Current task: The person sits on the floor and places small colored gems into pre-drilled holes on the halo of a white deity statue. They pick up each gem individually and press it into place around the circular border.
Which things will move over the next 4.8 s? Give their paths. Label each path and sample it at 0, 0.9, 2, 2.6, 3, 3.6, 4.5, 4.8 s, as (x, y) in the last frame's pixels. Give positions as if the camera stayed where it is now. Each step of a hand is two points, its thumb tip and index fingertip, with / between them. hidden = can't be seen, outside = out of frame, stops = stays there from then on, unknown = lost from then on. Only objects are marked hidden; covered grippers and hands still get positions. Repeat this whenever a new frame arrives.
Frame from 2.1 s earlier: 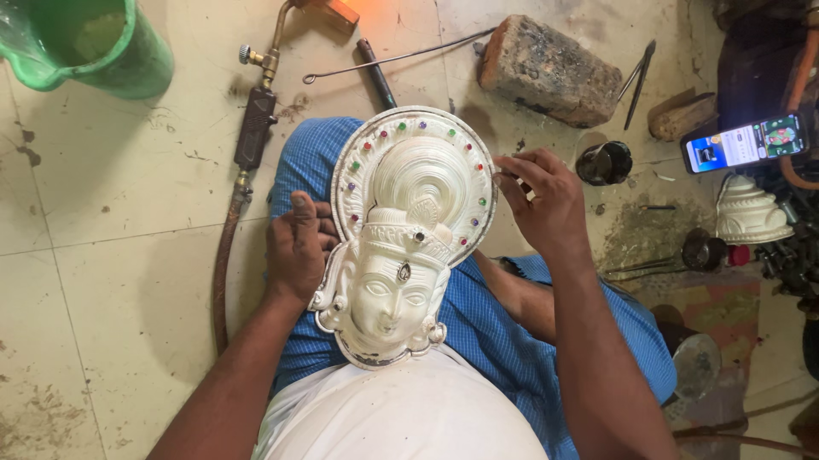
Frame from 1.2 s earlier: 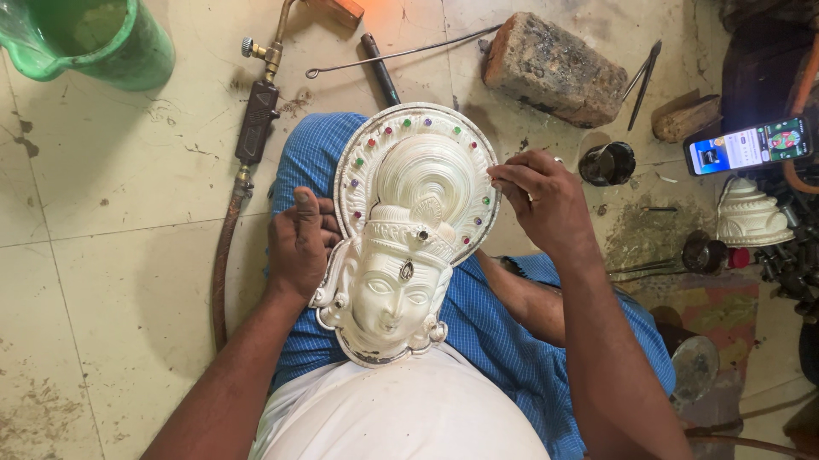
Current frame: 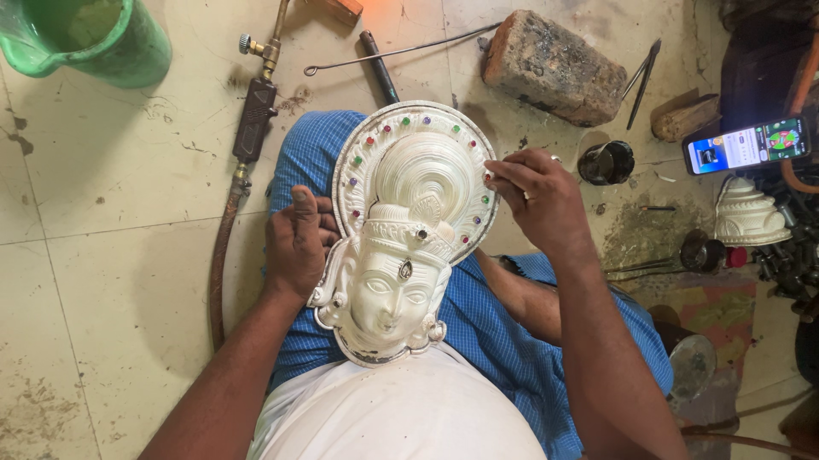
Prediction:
right hand: (491, 186)/(489, 166) (476, 147)/(472, 137) (484, 156)/(476, 147) (486, 152)/(478, 139) (476, 133)/(468, 121) (457, 134)/(447, 121) (467, 136)/(467, 124) (476, 139)/(473, 126)

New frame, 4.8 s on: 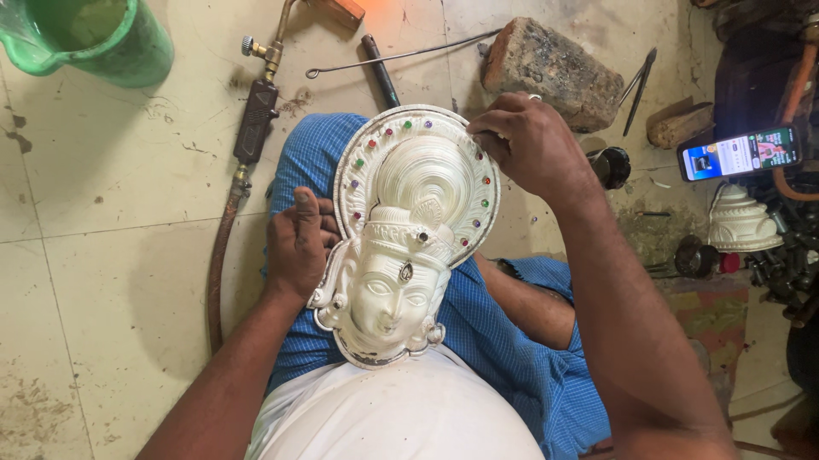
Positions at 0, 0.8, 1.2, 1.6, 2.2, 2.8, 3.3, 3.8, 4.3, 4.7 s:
small red gem: hidden hidden hidden hidden hidden hidden hidden (538, 135) (459, 124) (446, 129)
right hand: (478, 144)/(475, 131) (475, 149)/(463, 132) (479, 148)/(464, 131) (479, 144)/(463, 129) (528, 133)/(525, 119) (578, 217)/(579, 209) (564, 198)/(572, 193) (542, 142)/(549, 135) (460, 132)/(462, 121) (450, 134)/(454, 124)

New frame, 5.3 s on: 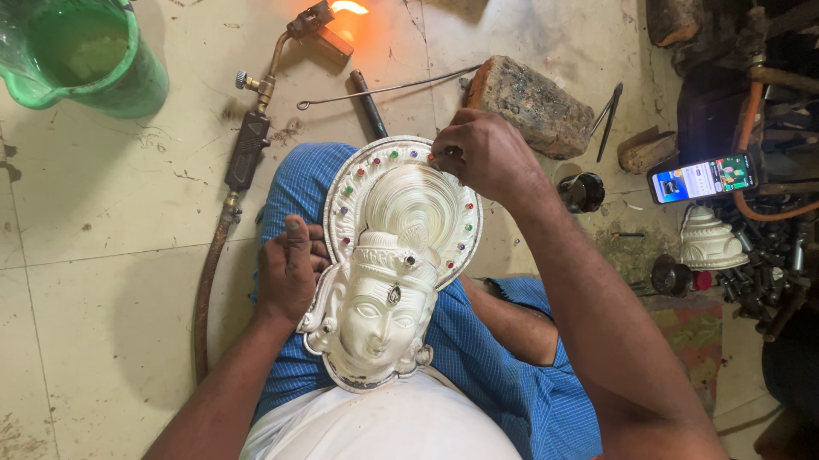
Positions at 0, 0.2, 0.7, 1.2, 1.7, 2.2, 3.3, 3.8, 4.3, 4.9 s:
left hand: (294, 218)/(332, 240) (293, 218)/(331, 240) (293, 218)/(329, 241) (292, 213)/(325, 233) (292, 213)/(325, 235) (291, 214)/(327, 236) (289, 212)/(322, 233) (288, 212)/(325, 235) (286, 211)/(317, 231) (288, 209)/(316, 230)
right hand: (436, 163)/(437, 151) (445, 155)/(440, 147) (515, 166)/(512, 150) (506, 255)/(503, 249) (489, 267)/(489, 259) (485, 268)/(486, 260) (482, 269)/(482, 261) (481, 269)/(482, 261) (496, 274)/(497, 266) (536, 250)/(540, 240)

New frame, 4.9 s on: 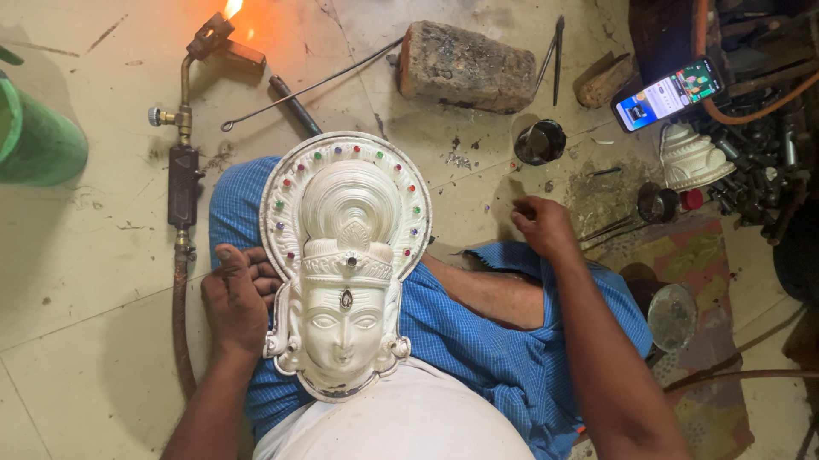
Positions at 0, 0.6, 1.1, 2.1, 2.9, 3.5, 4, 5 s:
right hand: (514, 215)/(517, 203) (482, 206)/(487, 200) (479, 211)/(477, 202) (480, 217)/(480, 209) stops

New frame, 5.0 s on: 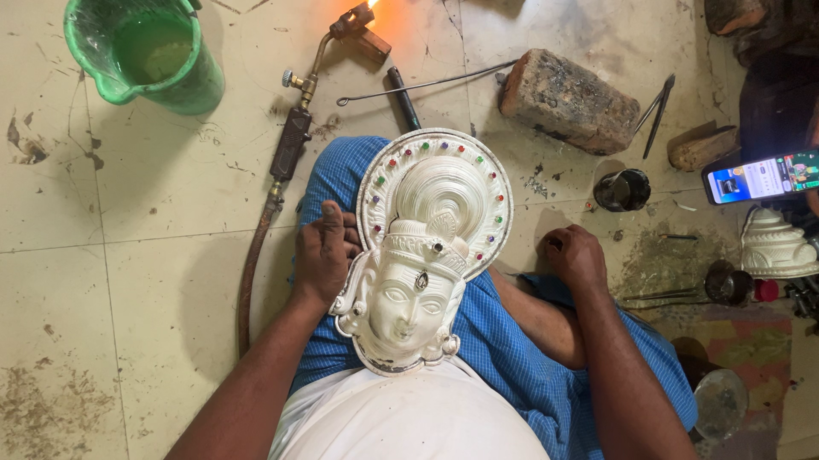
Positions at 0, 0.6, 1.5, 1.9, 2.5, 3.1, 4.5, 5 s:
white deity face statue with halo: (424, 249) (417, 252) (418, 255) (422, 255) (422, 254) (432, 265) (412, 257) (410, 255)
left hand: (330, 203)/(364, 231) (319, 212)/(353, 233) (325, 211)/(358, 232) (328, 213)/(360, 234) (328, 212)/(358, 233) (345, 211)/(375, 240) (321, 212)/(357, 239) (322, 209)/(352, 243)
right hand: (551, 248)/(548, 237) (545, 240)/(543, 234) (573, 233)/(577, 226) (573, 234)/(579, 231) (573, 234)/(582, 231) (565, 284)/(557, 264) outside/(452, 377) (523, 427)/(486, 341)

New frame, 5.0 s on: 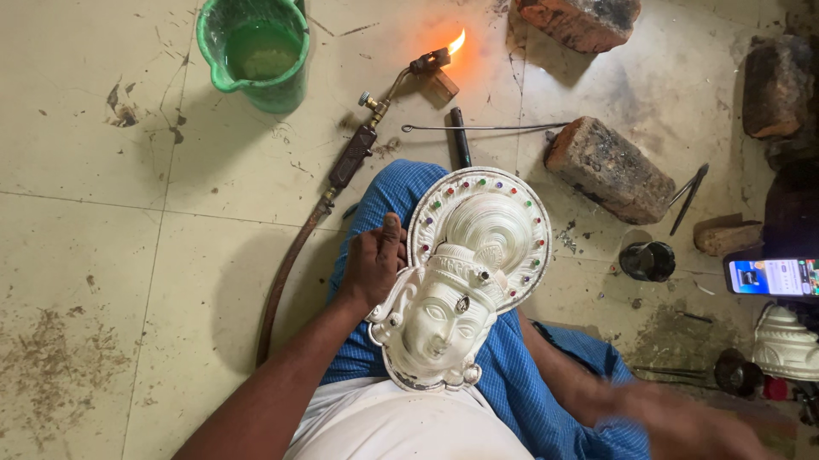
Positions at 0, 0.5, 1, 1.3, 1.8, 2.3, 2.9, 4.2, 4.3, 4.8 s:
right hand: (595, 439)/(560, 356) (575, 355)/(577, 358) (553, 332)/(553, 339) (537, 321)/(534, 325) (530, 336)/(529, 318) (543, 377)/(535, 361) (548, 387)/(544, 371) outside outside/(585, 459) (605, 373)/(614, 342)

